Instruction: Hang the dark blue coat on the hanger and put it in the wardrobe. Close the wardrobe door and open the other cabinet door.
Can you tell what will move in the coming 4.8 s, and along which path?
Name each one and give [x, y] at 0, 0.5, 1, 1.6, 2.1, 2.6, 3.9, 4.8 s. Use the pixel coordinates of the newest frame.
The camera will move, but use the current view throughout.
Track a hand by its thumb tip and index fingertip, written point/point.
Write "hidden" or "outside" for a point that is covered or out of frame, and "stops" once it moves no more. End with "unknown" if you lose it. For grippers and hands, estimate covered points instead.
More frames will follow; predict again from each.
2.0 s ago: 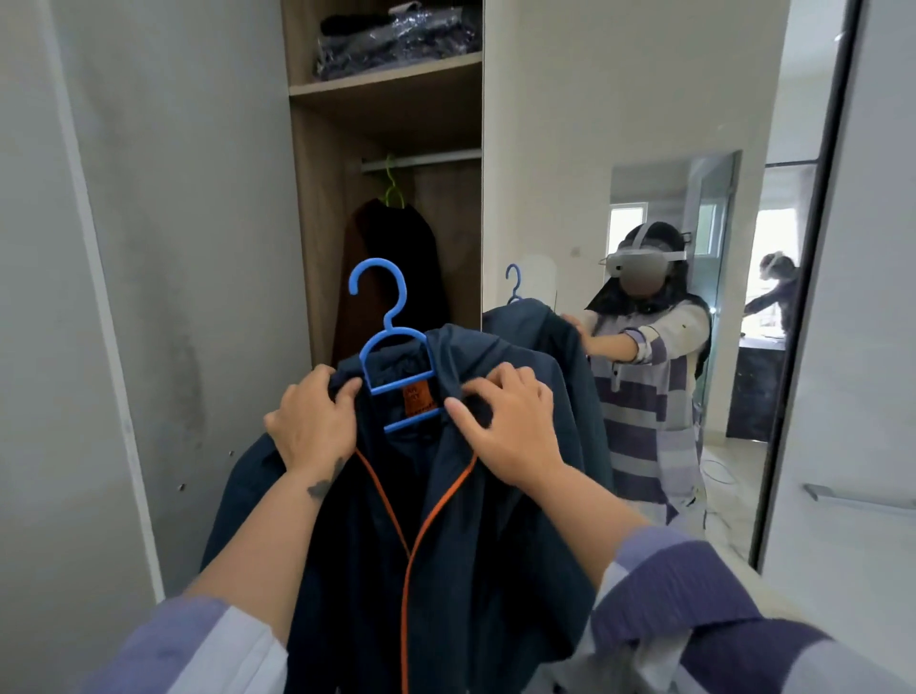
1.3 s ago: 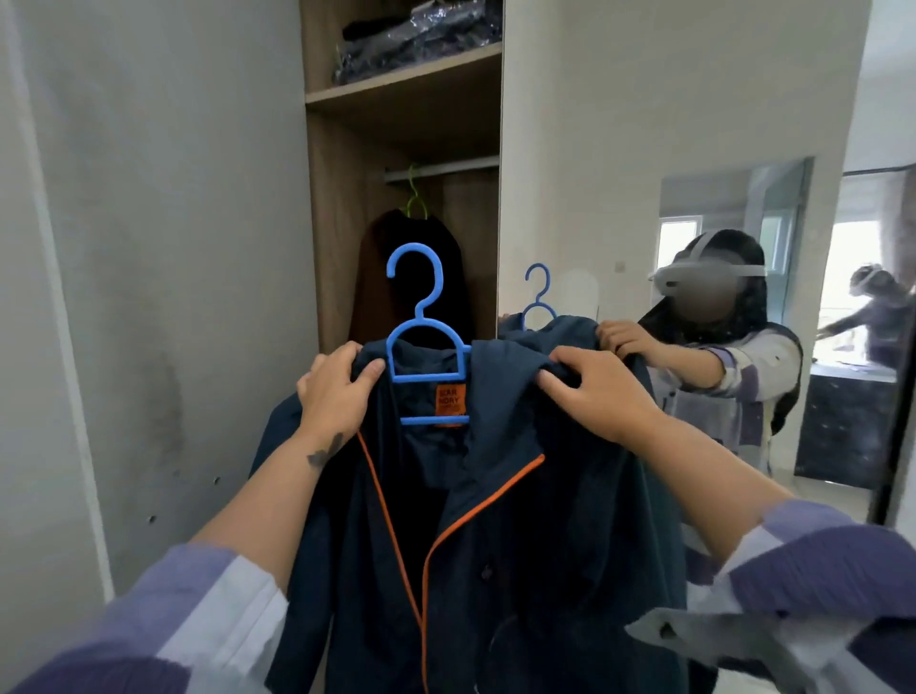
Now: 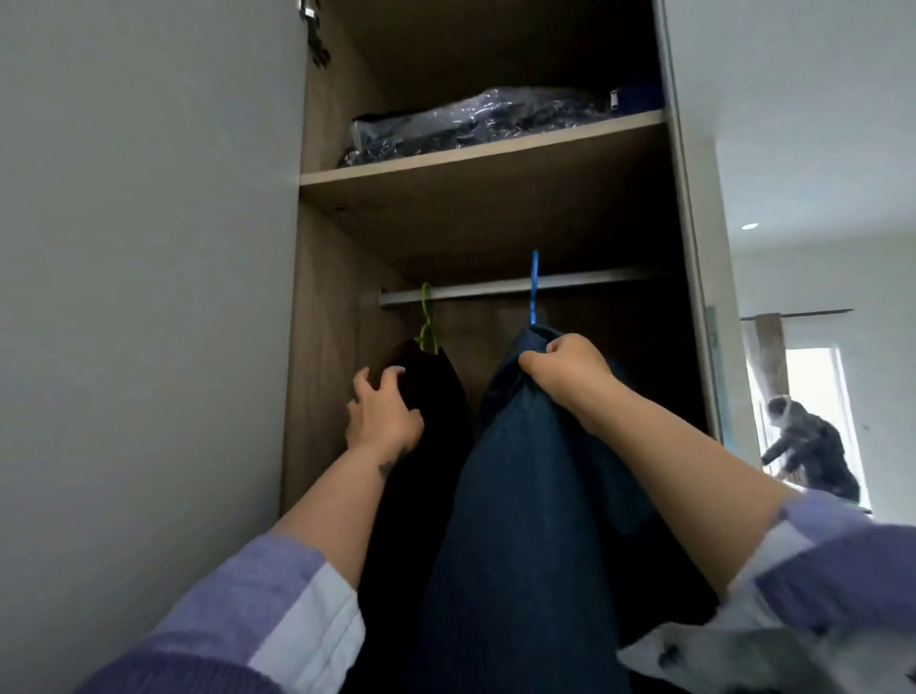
dark blue coat on a blue hanger: [530, 537] [481, 489] [508, 517] [558, 618] [558, 618] [558, 618] hidden hidden
white wardrobe door: [143, 386] [143, 386] [143, 386] [143, 386] [143, 386] [67, 468] [475, 582] outside
left hand: [413, 410]/[402, 372] [401, 422]/[416, 375] [401, 430]/[409, 370] [359, 683]/[331, 590] unknown
right hand: [522, 355]/[543, 368] [485, 335]/[499, 335] [484, 378]/[503, 370] [490, 613]/[516, 533] unknown

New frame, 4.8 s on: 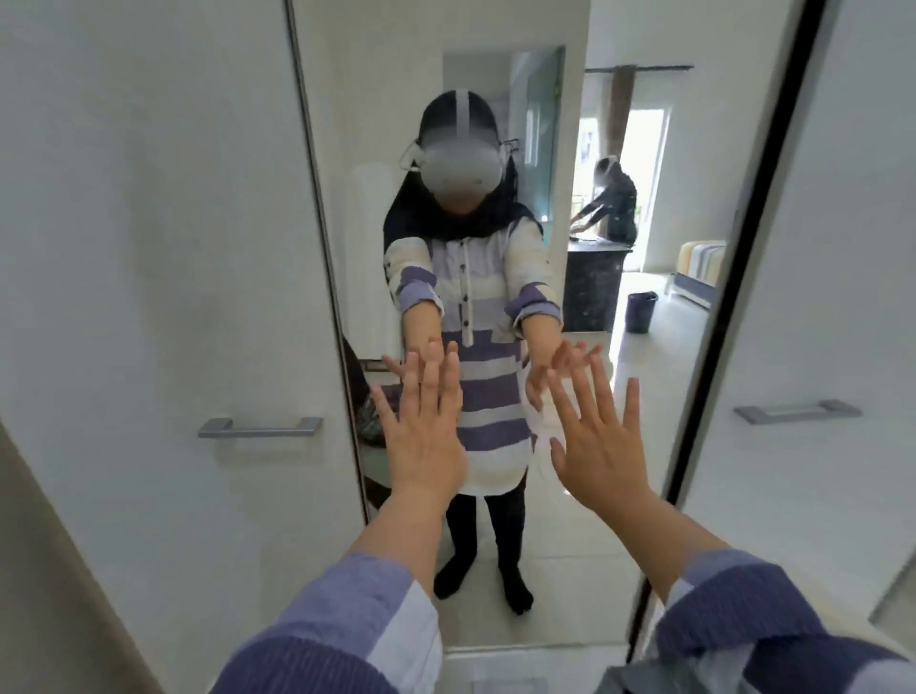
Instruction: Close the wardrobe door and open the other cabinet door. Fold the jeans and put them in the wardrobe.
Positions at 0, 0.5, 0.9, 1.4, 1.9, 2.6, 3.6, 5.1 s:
white wardrobe door: [823, 315] [823, 315] [820, 327] [830, 345] outside outside outside hidden
left hand: [455, 431]/[441, 348] [696, 423]/[700, 338] [673, 440]/[687, 342] [720, 430]/[710, 348] outside outside outside unknown
right hand: [556, 443]/[557, 372] [771, 425]/[782, 425] [757, 420]/[779, 433] [808, 452]/[840, 464] outside outside outside unknown

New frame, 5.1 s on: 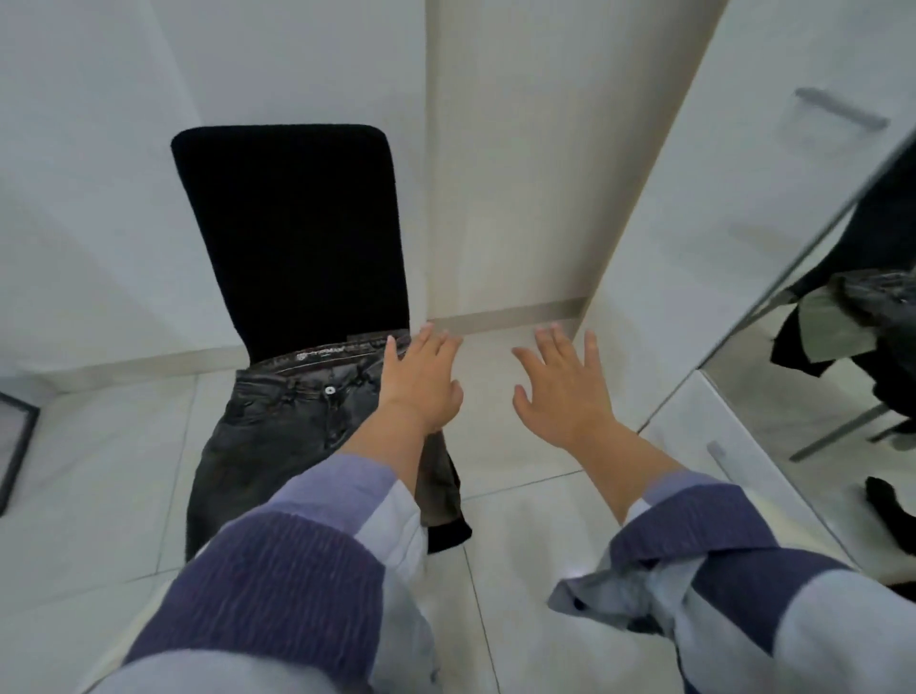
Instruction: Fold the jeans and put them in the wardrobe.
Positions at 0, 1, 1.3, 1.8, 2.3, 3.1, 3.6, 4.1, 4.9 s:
dark grey jeans: [293, 436] [293, 436] [303, 372] [278, 355] hidden outside outside outside hidden
left hand: [454, 374]/[458, 329] [300, 407]/[276, 349] [299, 403]/[270, 356] [251, 380]/[246, 390] [262, 312]/[240, 279] [908, 18]/outside outside outside outside
right hand: [515, 381]/[518, 340] [376, 374]/[363, 332] [376, 376]/[370, 341] [392, 356]/[384, 352] [461, 303]/[461, 303] outside outside outside outside

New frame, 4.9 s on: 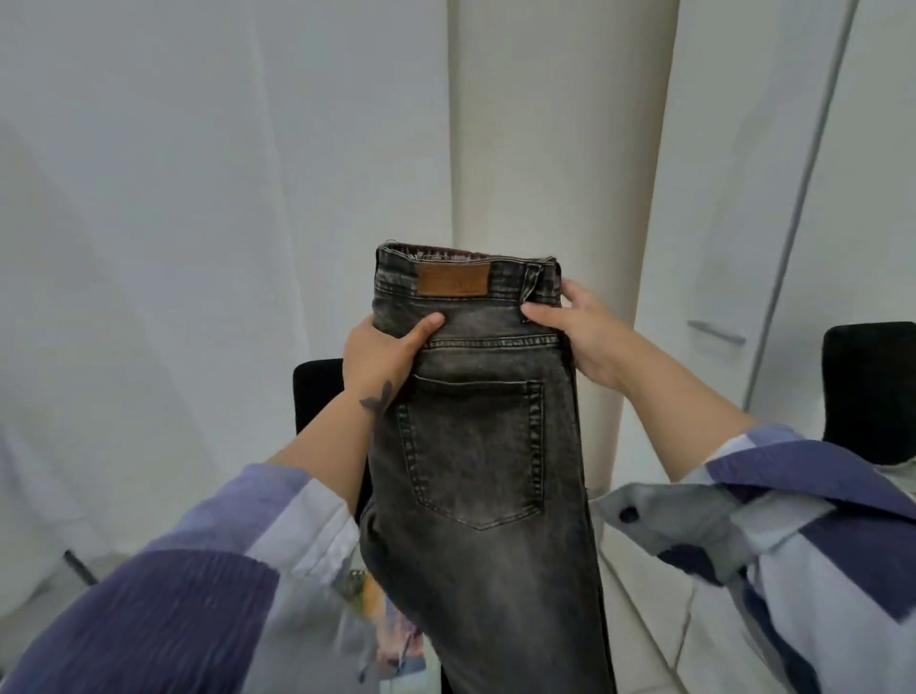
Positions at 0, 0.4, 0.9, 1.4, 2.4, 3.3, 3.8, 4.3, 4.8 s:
dark grey jeans: [487, 501] [356, 417] [315, 339] [337, 413] [363, 617] [382, 661] [385, 649] [398, 620] [395, 624]
left hand: [442, 312]/[420, 312] [341, 229]/[314, 244] [305, 257]/[288, 260] [334, 349]/[328, 346] [337, 582]/[333, 575] outside/[376, 667] [374, 632]/[370, 644] [371, 559]/[375, 530] [366, 557]/[369, 548]
right hand: [520, 308]/[522, 288] [424, 243]/[440, 225] [367, 260]/[372, 240] [385, 355]/[385, 341] [423, 576]/[406, 555] outside [419, 638]/[408, 620] [408, 550]/[408, 524] [412, 553]/[411, 546]

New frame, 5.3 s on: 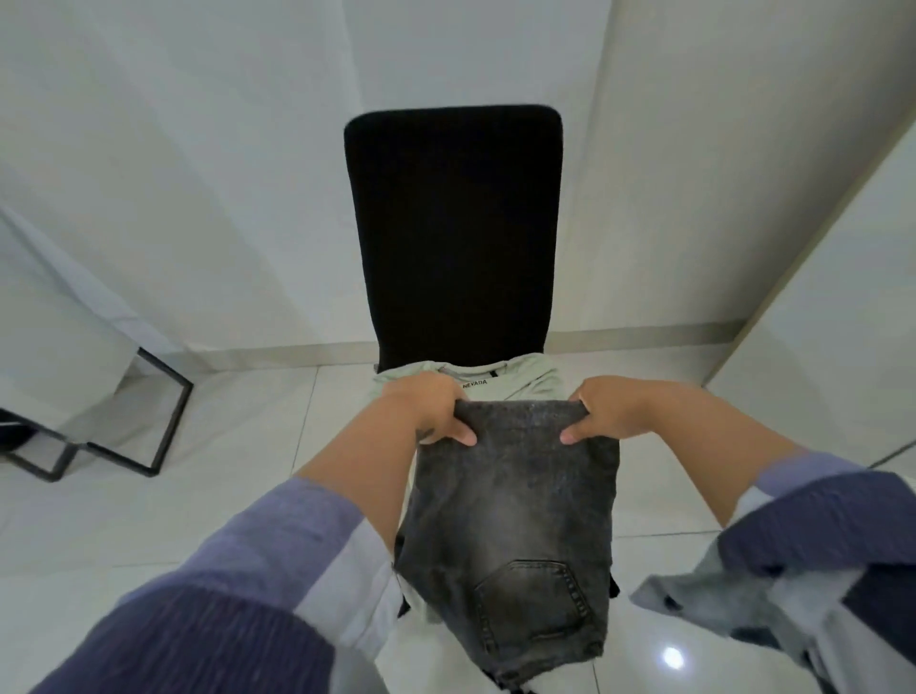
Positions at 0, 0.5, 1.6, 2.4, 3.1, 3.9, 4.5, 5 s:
dark grey jeans: [512, 522] [506, 300] [493, 475] [491, 463] [486, 466] [487, 469] [538, 460] outside
left hand: [477, 435]/[462, 430] [462, 120]/[458, 129] [444, 422]/[443, 418] [482, 426]/[455, 391] [476, 464]/[459, 430] [453, 483]/[409, 501] [491, 463]/[449, 472] outside
right hand: [555, 437]/[568, 429] [612, 150]/[605, 160] [543, 426]/[539, 416] [516, 430]/[511, 390] [517, 455]/[529, 427] [537, 473]/[569, 480] [622, 460]/[640, 481] outside

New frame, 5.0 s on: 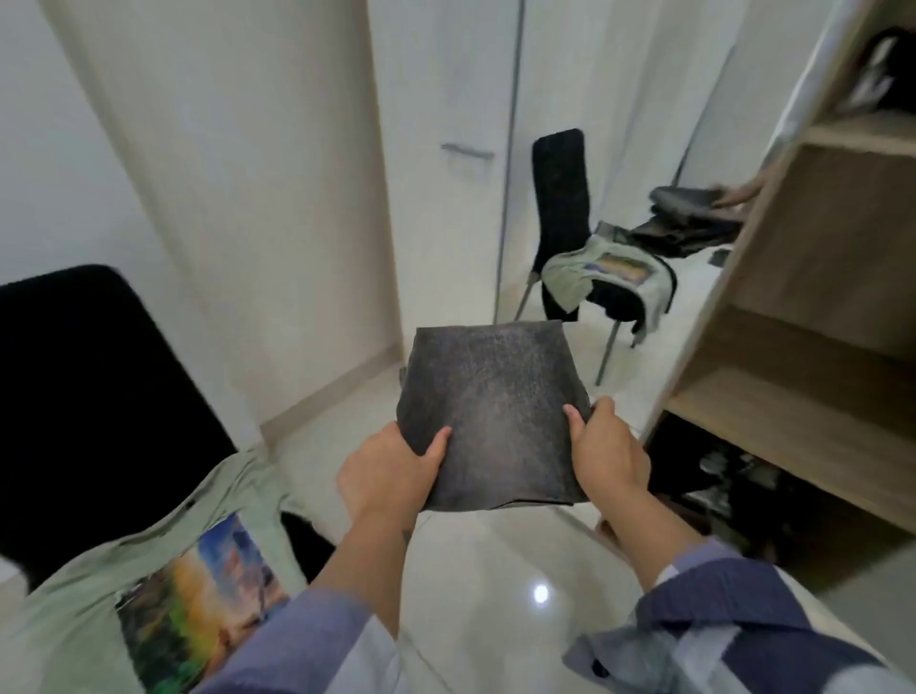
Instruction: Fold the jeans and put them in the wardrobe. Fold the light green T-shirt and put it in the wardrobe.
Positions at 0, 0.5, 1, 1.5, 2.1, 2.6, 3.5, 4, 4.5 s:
dark grey jeans: [494, 415] [785, 389] [836, 362] [853, 370] [862, 369] [854, 358] [854, 358] hidden hidden
left hand: [448, 424]/[411, 440] [749, 373]/[701, 381] [802, 344]/[764, 348] [821, 357]/[783, 362] [826, 358]/[789, 351] [837, 361]/[825, 333] [543, 467]/[516, 422] [176, 562]/[142, 519] [99, 534]/[71, 506]
right hand: [575, 399]/[593, 416] [892, 404]/[911, 431] outside outside outside [885, 377]/outside [596, 435]/[593, 413] [292, 507]/[289, 470] [209, 486]/[194, 465]

